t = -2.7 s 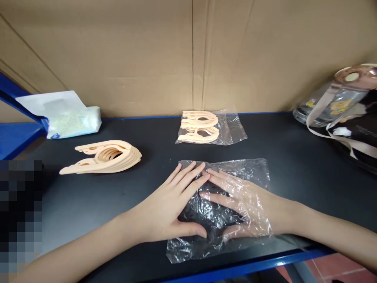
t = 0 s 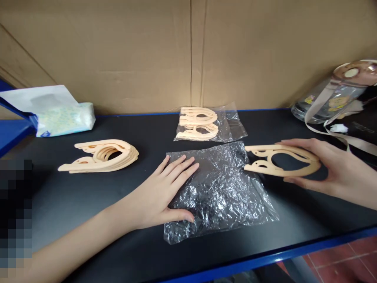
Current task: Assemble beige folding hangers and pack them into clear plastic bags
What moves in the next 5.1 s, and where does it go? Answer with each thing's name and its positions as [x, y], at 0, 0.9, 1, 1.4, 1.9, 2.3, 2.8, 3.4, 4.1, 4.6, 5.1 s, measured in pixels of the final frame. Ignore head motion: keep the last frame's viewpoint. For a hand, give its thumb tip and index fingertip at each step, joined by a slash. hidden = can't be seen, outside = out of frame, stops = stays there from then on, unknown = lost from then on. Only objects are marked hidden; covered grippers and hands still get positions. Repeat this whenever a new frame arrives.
clear plastic bag: [217, 193] [215, 189] [215, 189] [215, 187] [218, 191] [220, 195] [221, 200] [221, 199] [218, 196] stops
beige folding hanger: [283, 160] [270, 173] [260, 170] [246, 157] [239, 164] [241, 168] [214, 168] [198, 172] [193, 166] stops
beige folding hanger: [101, 153] [101, 153] [101, 153] [101, 153] [101, 153] [101, 153] [101, 153] [101, 153] [101, 153] [121, 137] [215, 201]
right hand: [284, 173]/[279, 144] [277, 184]/[266, 158] [266, 185]/[254, 159] [252, 170]/[243, 137] [249, 178]/[238, 145] [254, 181]/[245, 147] [224, 181]/[226, 146] [224, 173]/[217, 153] [240, 159]/[233, 149] [245, 158]/[239, 147] [219, 226]/[210, 182]

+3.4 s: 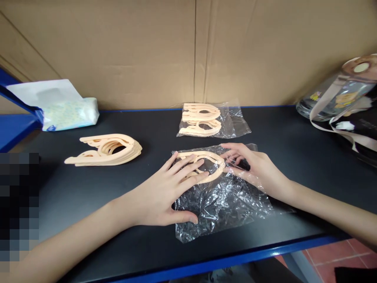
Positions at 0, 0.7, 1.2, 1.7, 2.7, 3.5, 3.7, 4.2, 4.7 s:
clear plastic bag: [223, 193] [220, 191] [220, 191] [220, 191] [218, 192] [212, 189] [213, 188] [211, 188] [222, 199]
beige folding hanger: [200, 167] [195, 161] [195, 161] [195, 161] [195, 161] [195, 161] [195, 161] [195, 161] [204, 167]
beige folding hanger: [106, 148] [106, 148] [124, 130] [218, 195] [273, 163] [260, 167] [260, 168] [253, 179] [230, 174]
left hand: [198, 223]/[208, 176] [100, 170]/[114, 128] [135, 151]/[124, 120] [216, 214]/[215, 176] [191, 172]/[191, 157] [184, 165]/[187, 151] [184, 164]/[187, 151] [184, 166]/[188, 151] [198, 188]/[197, 157]
right hand: [226, 168]/[219, 148] [243, 155]/[235, 144] [248, 153]/[242, 143] [221, 219]/[213, 176] [277, 174]/[263, 146] [258, 181]/[249, 152] [260, 179]/[249, 152] [259, 191]/[240, 167] [246, 188]/[235, 149]

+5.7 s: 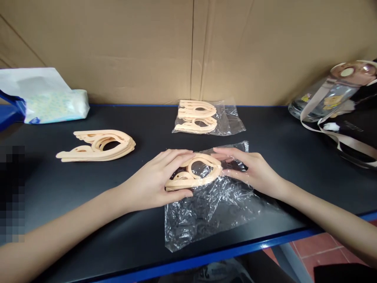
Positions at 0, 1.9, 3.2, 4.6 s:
clear plastic bag: [212, 197] [209, 187] [210, 187] [209, 182]
beige folding hanger: [194, 173] [195, 161] stops
beige folding hanger: [99, 145] hidden [272, 154] [199, 195]
right hand: [221, 173]/[212, 150] [246, 150]/[241, 139] [277, 169]/[273, 151] [235, 192]/[217, 172]

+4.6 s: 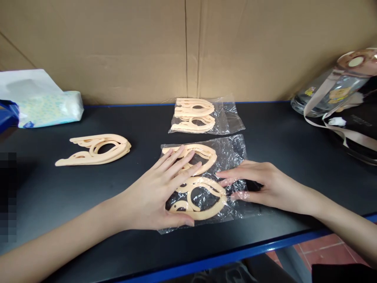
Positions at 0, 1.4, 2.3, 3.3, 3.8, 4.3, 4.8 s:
beige folding hanger: [196, 199] [186, 200] [186, 200] [186, 200] [186, 200] hidden hidden
beige folding hanger: [96, 149] hidden [228, 184] [229, 189] [220, 198] [198, 198] [193, 199]
right hand: [233, 196]/[215, 174] [242, 176]/[237, 155] [236, 205]/[229, 157] [247, 214]/[223, 171] [252, 202]/[224, 177] [231, 200]/[215, 171] [225, 201]/[211, 184]

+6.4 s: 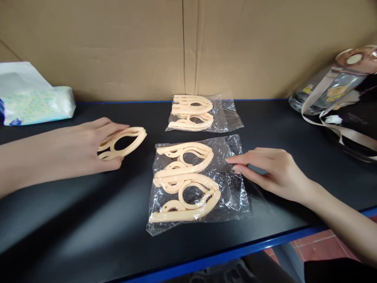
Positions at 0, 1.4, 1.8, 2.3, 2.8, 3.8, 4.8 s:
beige folding hanger: [115, 144] [205, 179] [208, 181] [214, 196] [239, 155] [248, 167] [202, 170]
left hand: [123, 145]/[131, 129] [193, 197]/[196, 158] [195, 199]/[197, 160] [201, 213]/[204, 176] [194, 190]/[194, 141] [179, 168]/[185, 147] [186, 191]/[194, 154]
right hand: [238, 168]/[227, 163] [233, 199]/[232, 187] [228, 202]/[231, 182] [226, 216]/[226, 196] [241, 174]/[239, 155] [260, 181]/[245, 160] [233, 170]/[230, 140]

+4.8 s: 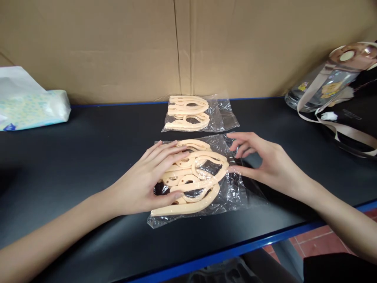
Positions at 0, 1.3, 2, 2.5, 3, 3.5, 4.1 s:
clear plastic bag: [200, 179] [200, 181] [193, 190] [194, 190] [181, 186] [175, 181] [172, 184]
beige folding hanger: [186, 148] [185, 150] [186, 156] [187, 155] [188, 156] [183, 154] [181, 153]
beige folding hanger: [185, 199] [186, 199] [161, 199] [161, 198] [160, 203] [157, 198] [163, 201]
beige folding hanger: [196, 171] [182, 172] [176, 176] [176, 175] [178, 178] [175, 175] [172, 173]
left hand: [183, 192]/[190, 155] [178, 207]/[207, 183] [201, 247]/[193, 219] [193, 234]/[200, 220] [189, 217]/[226, 231] [188, 216]/[190, 215] [192, 223]/[204, 182]
right hand: [229, 169]/[225, 140] [245, 147]/[228, 141] [238, 153]/[225, 148] [233, 166]/[232, 168] [214, 150]/[215, 153] [204, 144]/[204, 146] [199, 152]/[200, 155]

